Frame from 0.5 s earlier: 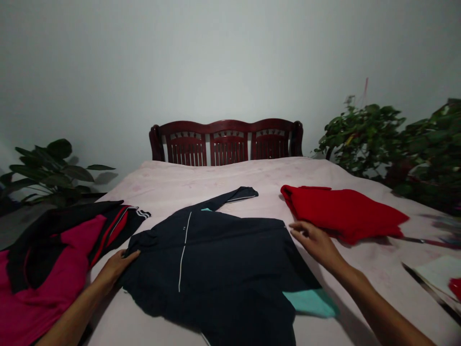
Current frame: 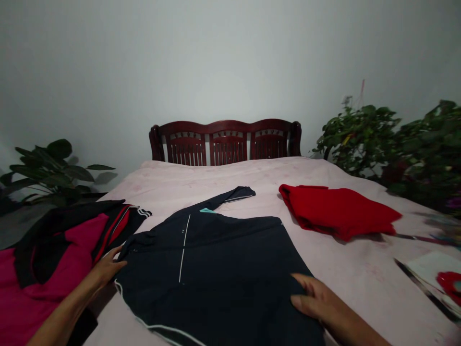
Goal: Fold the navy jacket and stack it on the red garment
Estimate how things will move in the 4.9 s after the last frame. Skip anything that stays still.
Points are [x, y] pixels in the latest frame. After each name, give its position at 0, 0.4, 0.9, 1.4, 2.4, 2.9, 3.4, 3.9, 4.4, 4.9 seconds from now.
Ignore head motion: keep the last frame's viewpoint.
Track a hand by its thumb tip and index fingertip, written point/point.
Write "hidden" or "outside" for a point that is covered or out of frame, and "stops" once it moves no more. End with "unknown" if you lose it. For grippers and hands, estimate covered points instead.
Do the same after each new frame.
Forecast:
navy jacket with white stripes: [216, 274] [221, 267] [220, 262] [217, 260] [220, 264] [222, 265] [219, 248] [217, 244] [220, 249] [214, 249]
right hand: [288, 291]/[286, 301] [280, 232]/[281, 235] [259, 228]/[262, 229] [278, 220]/[273, 215] [307, 272]/[305, 269] outside/[302, 313] [303, 258]/[292, 254] [271, 231]/[273, 226] [274, 243]/[280, 244] [283, 239]/[283, 237]

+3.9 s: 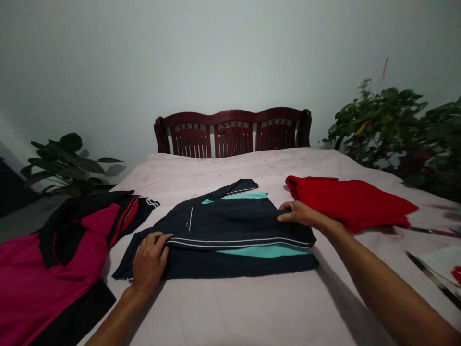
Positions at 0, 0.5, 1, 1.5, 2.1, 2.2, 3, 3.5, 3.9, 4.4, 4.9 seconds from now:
navy jacket with white stripes: [223, 234] [226, 238] [221, 239] [223, 238] [233, 262] [234, 261] [233, 249] [232, 252] [230, 259] stops
left hand: [165, 246]/[170, 237] [155, 270]/[162, 263] [147, 277]/[140, 265] [150, 278]/[155, 258] [173, 285]/[179, 273] [198, 252]/[201, 244] [199, 218]/[195, 202] [192, 219]/[192, 211] [195, 226]/[189, 228] [190, 230]/[185, 235] [188, 235]/[183, 242]
right hand: [278, 222]/[280, 218] [280, 234]/[286, 235] [290, 231]/[290, 229] [290, 243]/[293, 232] [305, 253]/[302, 240] [271, 241]/[267, 226] [266, 211]/[260, 202] [274, 222]/[270, 224] [249, 213]/[248, 210] [214, 197]/[218, 196] [236, 201]/[239, 199]

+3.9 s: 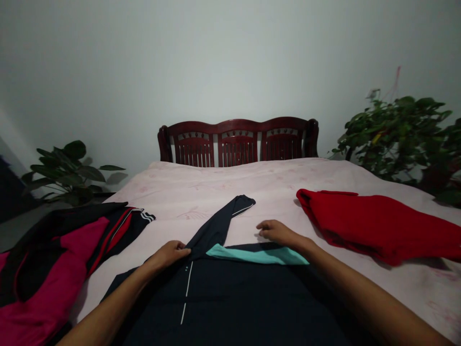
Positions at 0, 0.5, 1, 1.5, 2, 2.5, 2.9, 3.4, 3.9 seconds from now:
navy jacket with white stripes: [234, 296] [232, 297] [233, 301] [230, 310] [231, 310] [233, 312] [235, 318] stops
left hand: [191, 250]/[185, 251] [184, 257]/[179, 261] [182, 264]/[176, 272] [180, 264]/[167, 273] [179, 271]/[167, 276] [176, 263]/[165, 271] [173, 267]/[168, 272] [171, 268]/[165, 269] [176, 261]/[177, 261]
right hand: [257, 234]/[255, 230] [216, 213]/[220, 212] [241, 219]/[245, 217] [275, 234]/[271, 235] [296, 229]/[296, 232] unknown

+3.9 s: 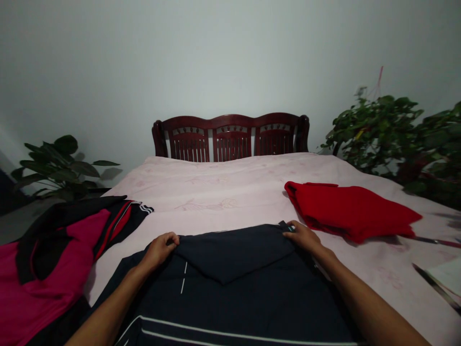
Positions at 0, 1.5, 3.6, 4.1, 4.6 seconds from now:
navy jacket with white stripes: [225, 286] [225, 292] [185, 298] [204, 295] [219, 295]
left hand: [175, 245]/[176, 245] [222, 285]/[236, 275] [201, 282]/[208, 265] [229, 292]/[226, 265] [206, 296]/[224, 281]
right hand: [288, 231]/[288, 226] [329, 278]/[330, 275] [217, 302]/[206, 285] [252, 263]/[242, 255] [229, 268]/[223, 246]

